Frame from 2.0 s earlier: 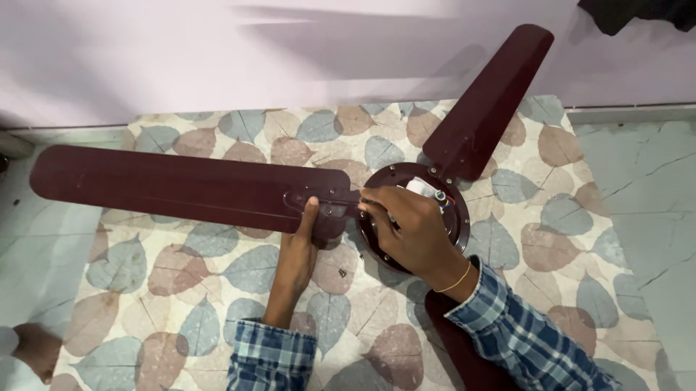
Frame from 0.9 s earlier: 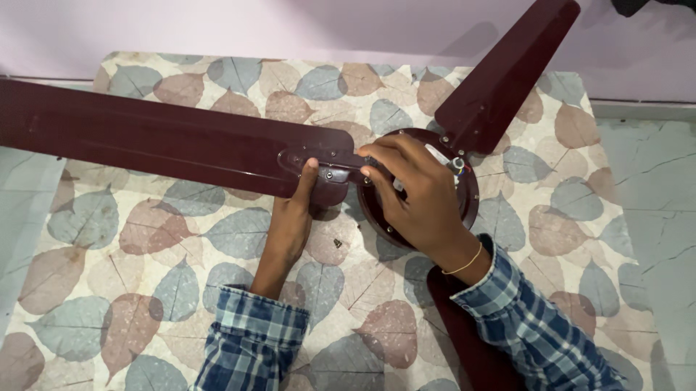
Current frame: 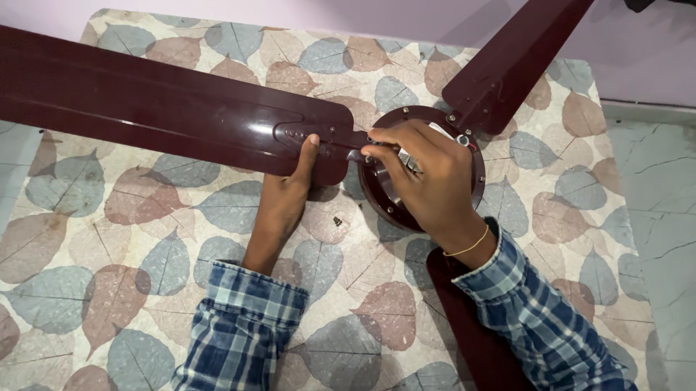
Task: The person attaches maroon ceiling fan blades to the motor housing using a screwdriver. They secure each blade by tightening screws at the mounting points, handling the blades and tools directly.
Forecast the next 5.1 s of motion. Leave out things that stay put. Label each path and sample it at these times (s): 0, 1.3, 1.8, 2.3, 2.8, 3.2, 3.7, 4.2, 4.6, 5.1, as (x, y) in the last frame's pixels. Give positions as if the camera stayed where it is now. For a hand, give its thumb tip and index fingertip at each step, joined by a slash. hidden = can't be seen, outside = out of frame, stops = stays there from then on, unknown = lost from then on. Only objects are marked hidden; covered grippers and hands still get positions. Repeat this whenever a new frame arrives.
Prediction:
maroon fan blade: (174, 109) (174, 111) (179, 110) (171, 109) (160, 106) (156, 105) (163, 102) (171, 101) (177, 102) (186, 105)
small screwdriver: (383, 146) (378, 140) (399, 141) (383, 145) hidden hidden hidden hidden hidden hidden
small metal screw: (369, 160) (367, 162) (367, 162) (365, 165) (363, 167) (363, 166) (362, 165) (362, 164) (358, 174) (354, 186)
right hand: (365, 145)/(371, 133) (365, 146)/(372, 125) (404, 136)/(371, 119) (361, 169)/(374, 159) (382, 166)/(375, 155) (385, 166)/(349, 151) (360, 172)/(368, 144) (365, 171)/(371, 147) (371, 162)/(377, 155) (370, 188)/(377, 181)

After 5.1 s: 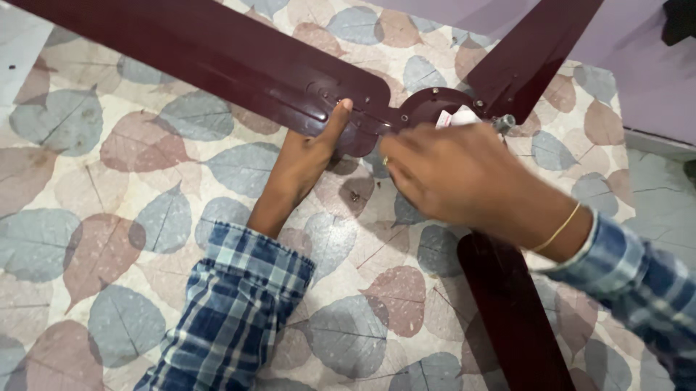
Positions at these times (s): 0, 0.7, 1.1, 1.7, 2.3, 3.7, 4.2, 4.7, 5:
maroon fan blade: (212, 54) (220, 58) (218, 60) (187, 71) (162, 108) (162, 128) stops
maroon fan blade: (533, 58) (533, 58) (533, 58) (533, 58) (533, 58) (533, 58) (479, 11) (409, 20) (363, 23)
maroon fan motor housing with blade: (446, 147) (446, 147) (446, 147) (446, 147) (446, 147) (440, 151) (450, 161) (461, 173) (468, 176)
small screwdriver: hidden hidden (446, 146) (398, 110) (390, 49) hidden hidden hidden hidden
small metal screw: (385, 162) (368, 169) (355, 175) stops
left hand: (348, 108)/(350, 112) (351, 109)/(355, 118) (348, 106)/(353, 111) (335, 97)/(350, 102) (321, 78)/(343, 87) (393, 161)/(398, 96) (408, 188)/(408, 120) (371, 123)/(366, 99) (332, 94)/(343, 87)
right hand: (401, 167)/(407, 161) (383, 209)/(370, 197) (443, 165)/(421, 153) (396, 143)/(403, 99) (365, 87)/(357, 43) (472, 146)/(482, 111) (531, 282)/(550, 242) (587, 233)/(581, 211) (599, 207)/(585, 176)

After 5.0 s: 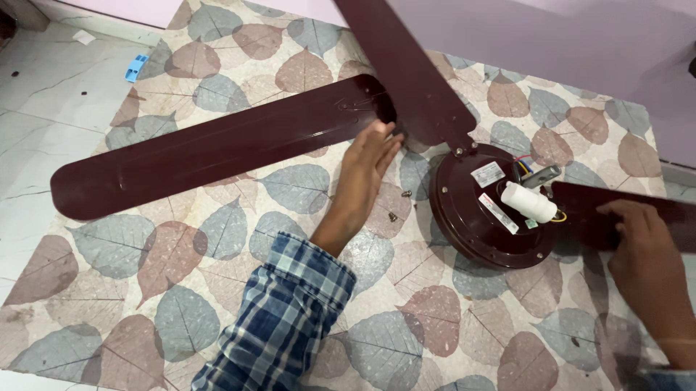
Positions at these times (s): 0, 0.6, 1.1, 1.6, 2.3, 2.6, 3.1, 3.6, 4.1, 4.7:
maroon fan blade: (405, 67) (282, 98) (311, 94) (345, 95) (352, 90) (354, 91) (352, 92) (350, 92) (351, 93) (346, 104)
small screwdriver: hidden (678, 137) (479, 150) (486, 145) (481, 148) (482, 148) (477, 150) (471, 158) (472, 152) (471, 162)
left hand: (379, 128)/(383, 121) (373, 141)/(384, 139) (381, 157)/(395, 155) (385, 164)/(391, 159) (386, 169)/(395, 163) (388, 169)/(396, 167) (388, 171)/(395, 162) (388, 169)/(390, 157) stops
right hand: (626, 242)/(611, 211) (656, 155)/(658, 113) (476, 146)/(469, 142) (479, 153)/(489, 143) (473, 153)/(482, 144) (474, 153)/(480, 145) (469, 152)/(468, 142) (478, 155)/(477, 157) (475, 152)/(474, 143) (483, 156)/(501, 161)

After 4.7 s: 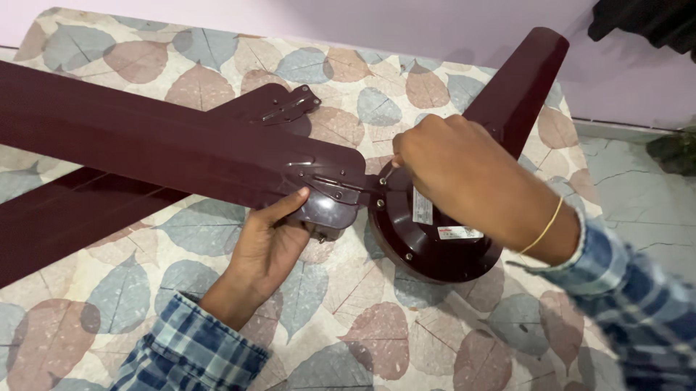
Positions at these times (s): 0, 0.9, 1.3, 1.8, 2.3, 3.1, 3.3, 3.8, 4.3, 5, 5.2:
maroon fan blade: (183, 152) (153, 142) (148, 142) (149, 143) (142, 141) (135, 146) (128, 146) (132, 149) (148, 149) (142, 147) (139, 147)
right hand: (399, 162)/(420, 164) (407, 178)/(423, 176) (413, 173)/(403, 173) (411, 178)/(393, 165) (406, 183)/(399, 176) (396, 181)/(400, 173) (395, 175)/(391, 168) (400, 186)/(409, 180) (397, 186)/(405, 183) (408, 161)/(391, 144) (384, 175)/(404, 170)

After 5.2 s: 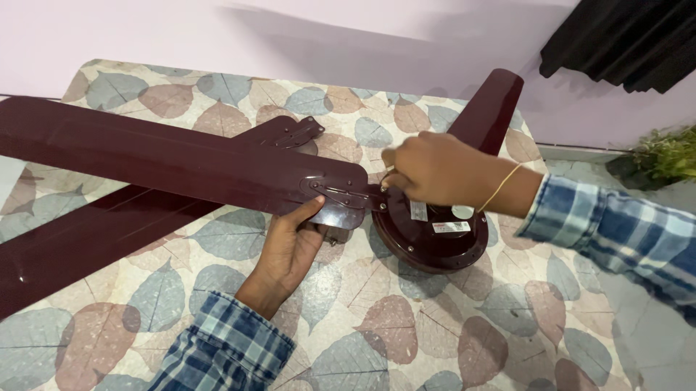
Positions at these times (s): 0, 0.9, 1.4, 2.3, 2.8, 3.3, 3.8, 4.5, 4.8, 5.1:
small screwdriver: (388, 174) (384, 181) (380, 183) (381, 186) (381, 187) (381, 190) (382, 191) (382, 191) (381, 184) (379, 190)
right hand: (391, 182)/(407, 178) (396, 193)/(381, 178) (378, 191)/(387, 188) (395, 184)/(391, 183) (398, 184)/(375, 172) (394, 189)/(386, 181) (397, 190)/(392, 185) stops

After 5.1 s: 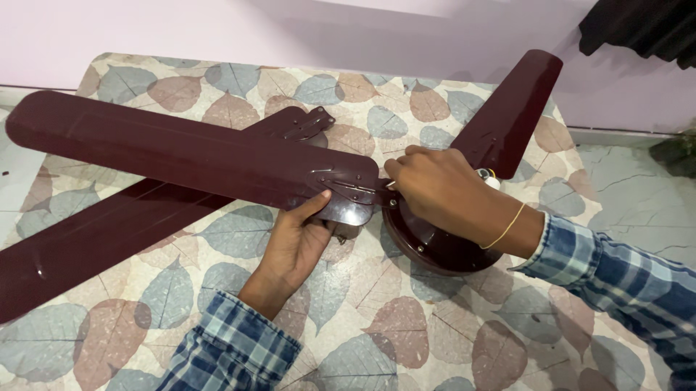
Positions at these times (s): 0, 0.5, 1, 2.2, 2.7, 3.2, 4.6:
maroon fan blade: (198, 159) (202, 159) (218, 137) (213, 137) (214, 138) (211, 137) (196, 136)
small screwdriver: (391, 184) (396, 181) (369, 246) (392, 188) (392, 188) (392, 188) hidden
left hand: (325, 192)/(327, 176) (321, 194)/(327, 180) (316, 199)/(307, 192) (315, 200)/(307, 171) (319, 201)/(311, 174) (319, 199)/(309, 175) (316, 200)/(303, 174)
right hand: (408, 182)/(404, 178) (406, 171)/(397, 169) (375, 236)/(365, 227) (424, 179)/(407, 180) (419, 188)/(404, 181) (420, 186)/(405, 178) (417, 191)/(405, 175)

